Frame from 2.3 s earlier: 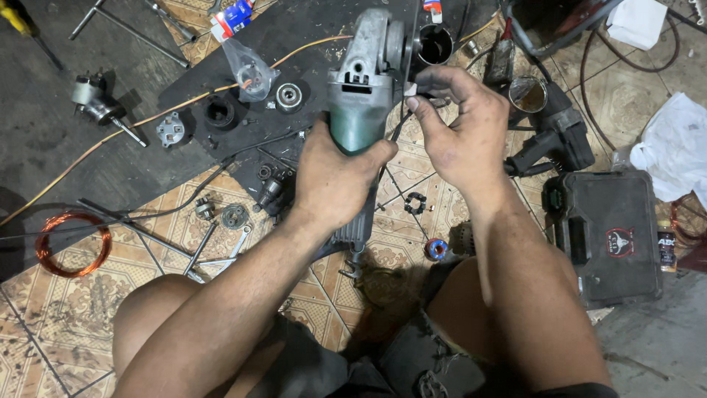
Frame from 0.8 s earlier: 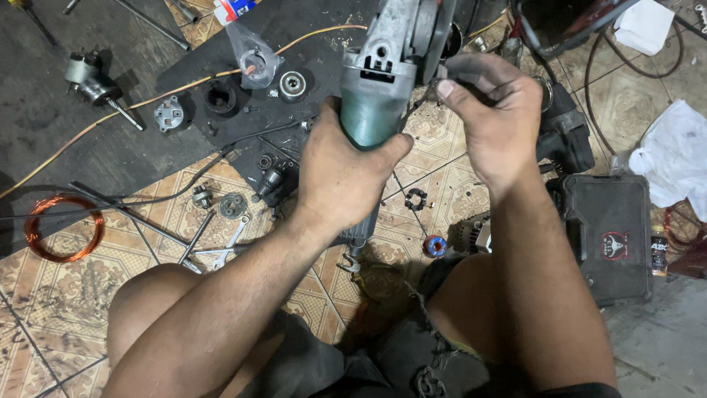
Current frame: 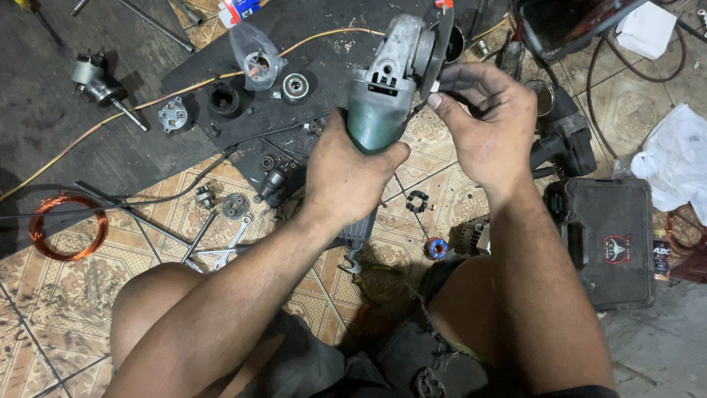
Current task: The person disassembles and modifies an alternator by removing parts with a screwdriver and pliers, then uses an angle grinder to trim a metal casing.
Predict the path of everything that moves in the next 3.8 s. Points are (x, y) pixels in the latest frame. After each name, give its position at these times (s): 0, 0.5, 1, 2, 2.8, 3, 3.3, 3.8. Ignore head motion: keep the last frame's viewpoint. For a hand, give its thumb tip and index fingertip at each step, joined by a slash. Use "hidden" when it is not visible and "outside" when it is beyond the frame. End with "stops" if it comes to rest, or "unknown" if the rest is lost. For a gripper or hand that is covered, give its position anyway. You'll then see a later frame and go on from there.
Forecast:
green and silver angle grinder: (377, 115) (350, 101) (348, 98) (370, 114) (364, 117) (361, 109) (368, 114) (370, 118)
small gray carbon brush: (434, 87) (429, 88) (408, 103) (430, 82) (441, 75) (438, 76) (429, 84) (427, 89)
left hand: (401, 149)/(369, 132) (392, 116)/(352, 110) (402, 104)/(355, 109) (411, 134)/(376, 125) (400, 136)/(371, 133) (404, 132)/(364, 123) (410, 134)/(367, 126) (407, 139)/(371, 130)
right hand: (430, 98)/(440, 78) (431, 100)/(428, 62) (412, 110)/(424, 95) (429, 87)/(434, 75) (448, 84)/(452, 70) (446, 86)/(452, 72) (432, 89)/(438, 76) (429, 97)/(436, 84)

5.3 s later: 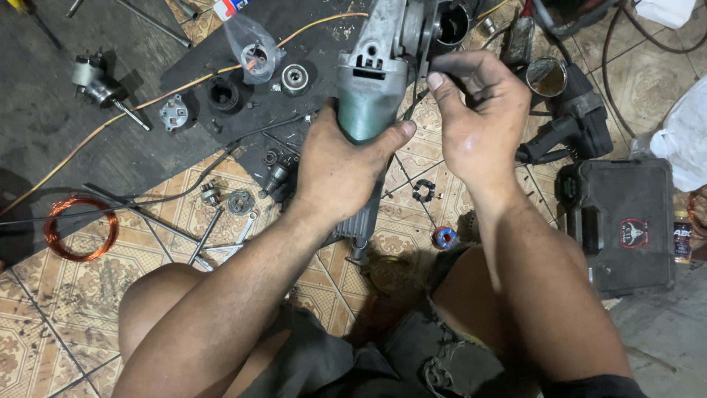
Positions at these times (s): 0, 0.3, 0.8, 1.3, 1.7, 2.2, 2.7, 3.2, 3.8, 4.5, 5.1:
green and silver angle grinder: (366, 106) (362, 104) (365, 108) (363, 109) (352, 97) (369, 110) (368, 111) (365, 110) (360, 110) (410, 35) (394, 60)
small gray carbon brush: (425, 71) (421, 72) (425, 69) (421, 69) (453, 57) (439, 65) (431, 66) (424, 72) (416, 78) hidden hidden
left hand: (408, 126)/(372, 118) (405, 122)/(367, 115) (407, 128)/(371, 118) (403, 128)/(368, 118) (397, 117)/(357, 117) (412, 130)/(370, 119) (410, 130)/(373, 118) (406, 129)/(374, 123) (400, 126)/(367, 123) (425, 6)/(415, 35) (403, 40)/(409, 44)
right hand: (433, 74)/(435, 66) (431, 75)/(431, 68) (435, 73)/(436, 65) (431, 71)/(431, 66) (457, 71)/(463, 58) (440, 71)/(445, 60) (437, 72)/(441, 62) (432, 77)/(436, 68) (426, 84)/(429, 77) (396, 174)/(406, 137) (403, 172)/(425, 144)

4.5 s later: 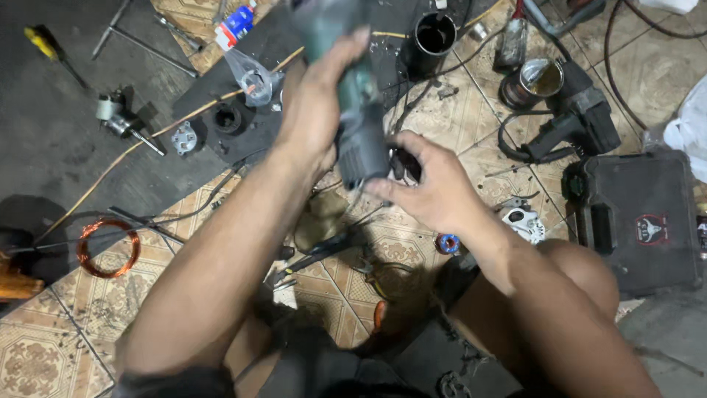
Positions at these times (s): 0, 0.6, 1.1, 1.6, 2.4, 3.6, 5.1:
green and silver angle grinder: (348, 66) (371, 78) (344, 99) (339, 105) (331, 126) stops
small gray carbon brush: hidden hidden (459, 159) (501, 194) hidden hidden hidden
black ring-shaped brush holder: (422, 197) (422, 197) (422, 197) (422, 197) (422, 197) outside outside
orange-handled needle-nose pliers: (380, 316) (380, 316) (380, 316) (380, 316) hidden outside outside
left hand: (366, 37)/(365, 61) (377, 58)/(387, 60) (346, 86)/(353, 101) (338, 104)/(321, 128) (385, 299)/(368, 298) outside outside
right hand: (368, 187)/(379, 150) (383, 183)/(406, 154) (461, 176)/(462, 147) (488, 206)/(505, 182) (437, 207)/(431, 205) outside/(587, 358) outside

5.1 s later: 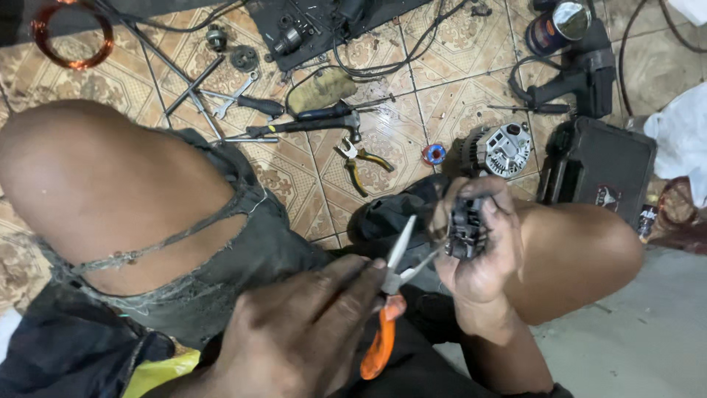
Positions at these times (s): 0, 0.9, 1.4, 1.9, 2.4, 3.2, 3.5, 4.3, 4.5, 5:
black ring-shaped brush holder: (466, 227) (467, 227) (404, 260) (361, 295) (360, 283) (350, 299) (346, 300) (343, 310) stops
orange-handled needle-nose pliers: (387, 296) (415, 277) (323, 292) (309, 300) (276, 314) stops
left hand: (364, 310)/(384, 270) (402, 281)/(402, 258) (317, 302)/(328, 278) (295, 321)/(298, 295) (383, 321)/(381, 314) (322, 357)/(343, 329) (304, 340)/(308, 329) (306, 330)/(308, 317) (305, 325)/(303, 316) (305, 337)/(312, 316)
right hand: (487, 207)/(467, 203) (492, 230)/(486, 210) (427, 245)/(407, 235) (369, 275)/(356, 275) (363, 280)/(349, 281) (355, 285)/(343, 276) (352, 283)/(341, 275) (338, 289)/(336, 288) (333, 293)/(335, 288) (331, 297)/(330, 302)

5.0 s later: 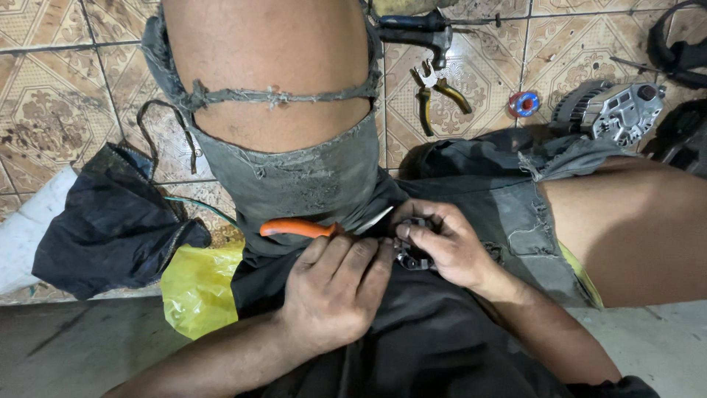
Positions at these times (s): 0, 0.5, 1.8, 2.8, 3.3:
black ring-shaped brush holder: (413, 245) (418, 253) (457, 224) (463, 231) (445, 233)
orange-handled needle-nose pliers: (335, 234) (335, 245) (323, 223) (339, 253) (369, 241)
left hand: (383, 265)/(389, 244) (393, 261)/(392, 262) (351, 234)/(351, 211) (360, 266)/(355, 245) (339, 262)/(373, 220)
right hand: (399, 229)/(395, 234) (397, 235)/(399, 239) (477, 203)/(457, 187) (478, 201)/(451, 207) (466, 212)/(434, 213)

